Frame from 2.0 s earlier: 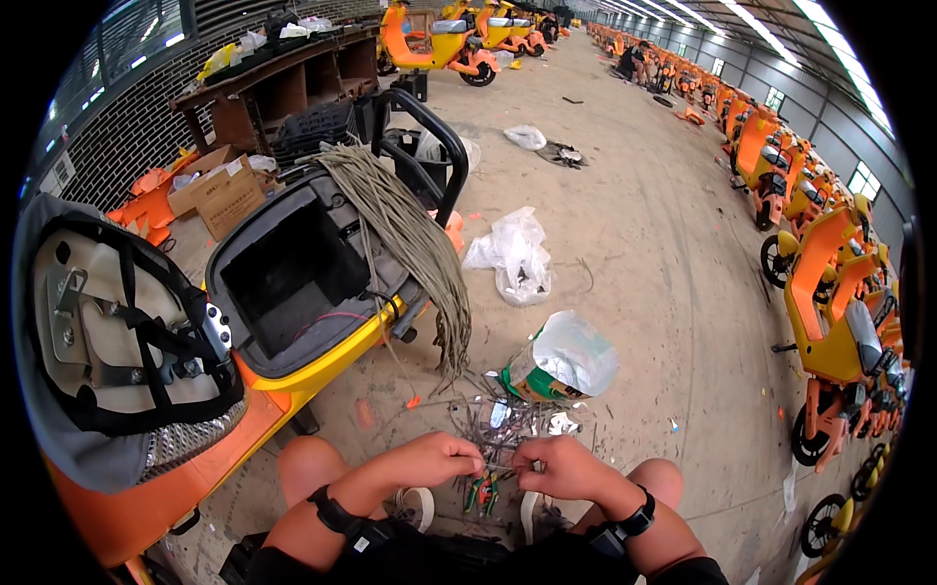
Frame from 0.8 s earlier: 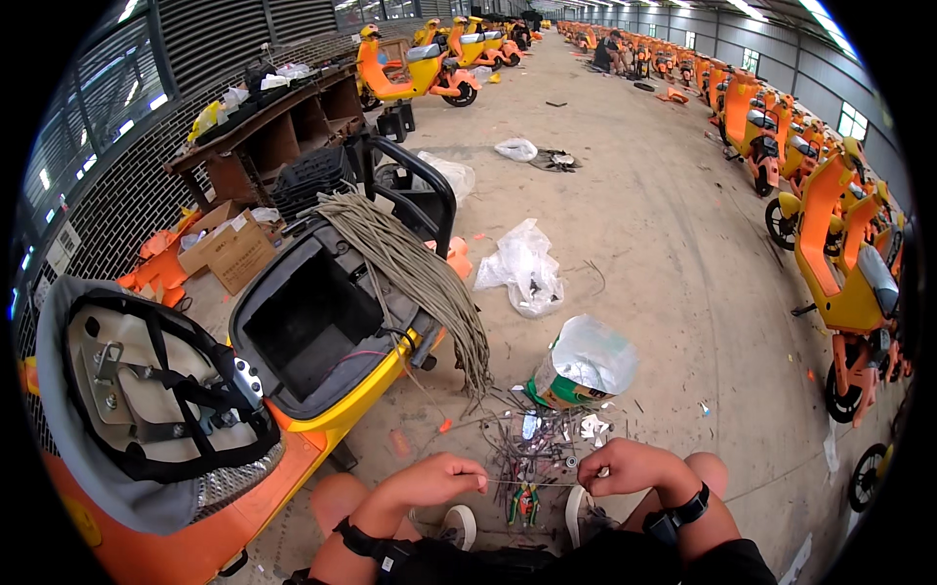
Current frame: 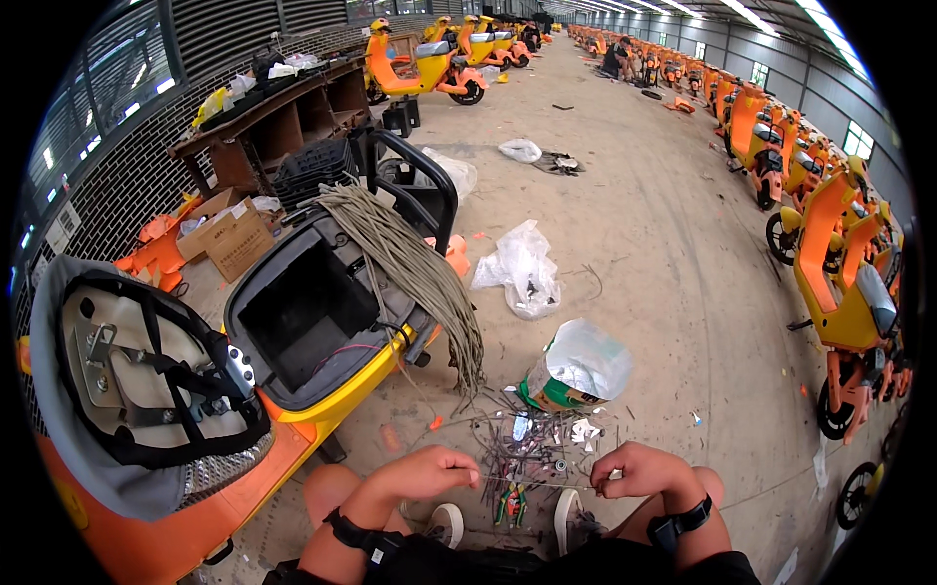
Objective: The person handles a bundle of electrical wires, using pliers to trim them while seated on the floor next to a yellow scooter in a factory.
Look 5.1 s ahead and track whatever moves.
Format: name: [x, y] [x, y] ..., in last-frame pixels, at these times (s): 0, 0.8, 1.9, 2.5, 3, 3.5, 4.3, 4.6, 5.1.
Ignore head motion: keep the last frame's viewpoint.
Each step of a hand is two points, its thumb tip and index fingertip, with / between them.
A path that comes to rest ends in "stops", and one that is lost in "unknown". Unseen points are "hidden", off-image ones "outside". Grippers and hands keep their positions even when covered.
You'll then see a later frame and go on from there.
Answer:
thin grey wire: [534, 486] [520, 437] [520, 465] [521, 461] [451, 418] [450, 405] [446, 397] [445, 414] [495, 412]
left hand: [471, 475]/[472, 483] [468, 443]/[475, 453] [481, 456]/[486, 464] [472, 460]/[477, 468] [406, 406]/[415, 415] [432, 413]/[443, 420] [425, 409]/[436, 415] [427, 408]/[439, 409] [485, 415]/[498, 410]
right hand: [604, 490]/[597, 488] [585, 442]/[591, 422] [565, 479]/[562, 476] [586, 471]/[583, 466] [626, 443]/[623, 442] [561, 495]/[550, 490] [552, 481]/[554, 476] [549, 504]/[538, 497] [490, 449]/[505, 419]

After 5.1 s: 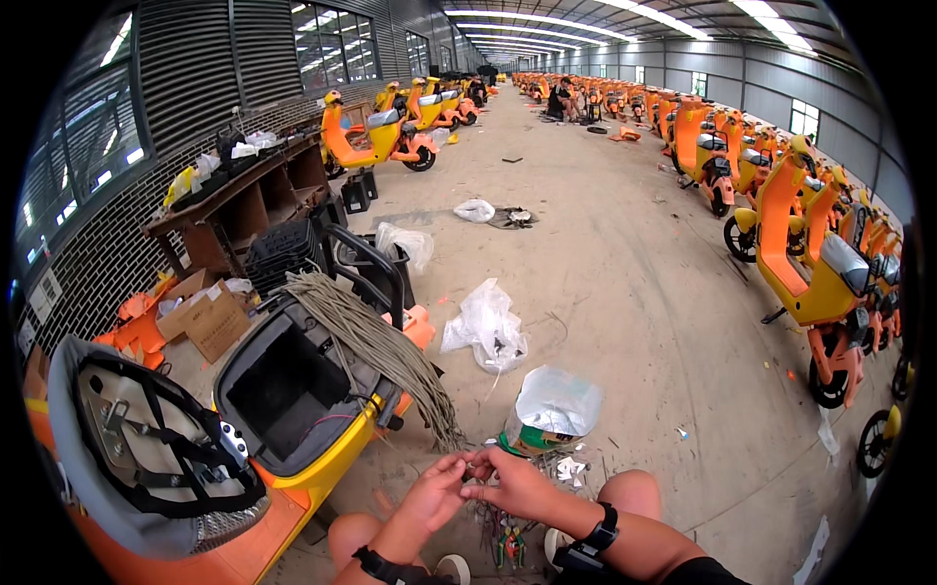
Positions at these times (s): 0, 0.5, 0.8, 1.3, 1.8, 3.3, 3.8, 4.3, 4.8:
small black connector piece: hidden hidden hidden [486, 476] [494, 477] [513, 481] stops
left hand: [460, 463]/[472, 458] [477, 468]/[488, 462] [474, 470]/[483, 466] [473, 474]/[479, 471] [481, 481]/[488, 477] [500, 487]/[503, 490] stops
right hand: [468, 492]/[479, 464] [477, 485]/[489, 469] [479, 491]/[479, 474] [487, 483]/[489, 471] [496, 486]/[497, 477] [519, 479]/[516, 481] [512, 488]/[515, 478] stops

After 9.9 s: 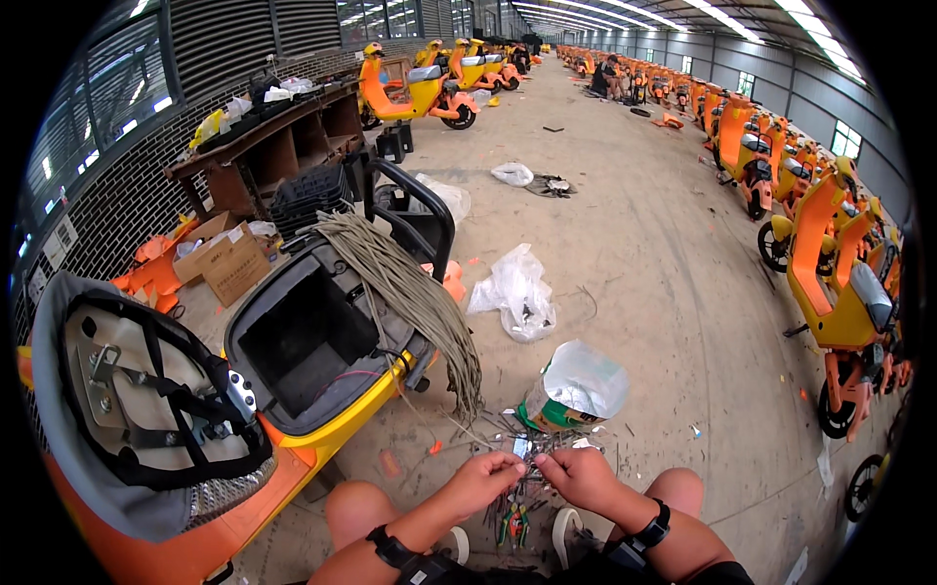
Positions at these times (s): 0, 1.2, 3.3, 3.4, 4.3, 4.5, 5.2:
thin grey wire: [498, 450] [522, 434] [520, 443] [519, 443] [521, 442] [529, 445] [522, 439]
small black connector piece: [534, 464] [555, 442] [554, 451] [553, 451] [553, 449] [568, 451] [558, 444]
left hand: [522, 469]/[525, 471] [543, 442]/[547, 445] [538, 457]/[539, 459] [537, 457]/[538, 459] [536, 453]/[538, 454] [546, 459]/[547, 460] [533, 454]/[534, 455]
right hand: [539, 466]/[551, 472] [549, 451]/[552, 435] [558, 455]/[564, 463] [558, 455]/[563, 463] [560, 452]/[558, 453] [560, 462]/[560, 449] [555, 454]/[554, 436]

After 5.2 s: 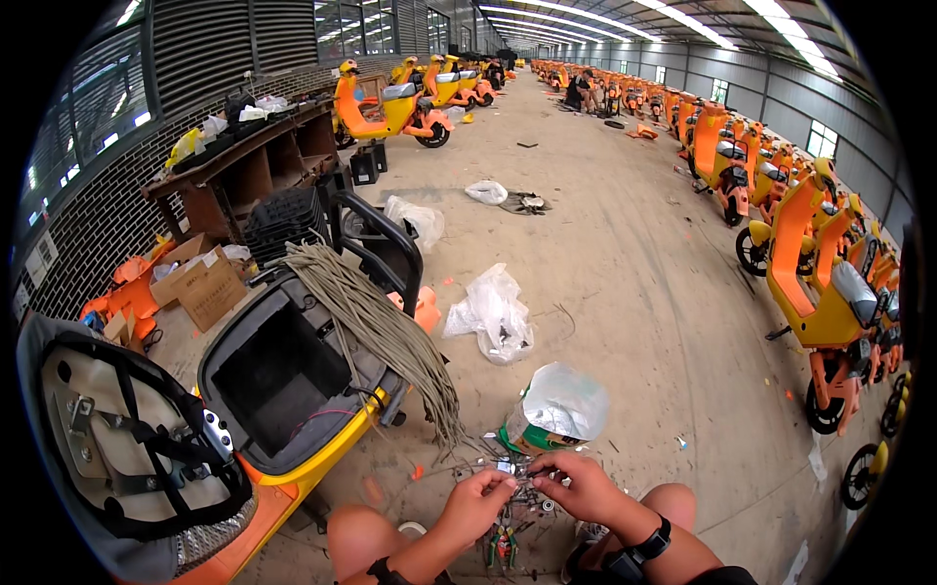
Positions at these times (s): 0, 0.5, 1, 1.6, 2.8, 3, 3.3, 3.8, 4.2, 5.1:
right hand: [536, 484]/[534, 466] [544, 464]/[548, 482] [543, 479]/[547, 472] [538, 478]/[537, 467] [541, 477]/[550, 485] [539, 475]/[549, 485] [538, 489]/[538, 474] [544, 474]/[549, 491] [538, 483]/[541, 470] [539, 481]/[543, 474]

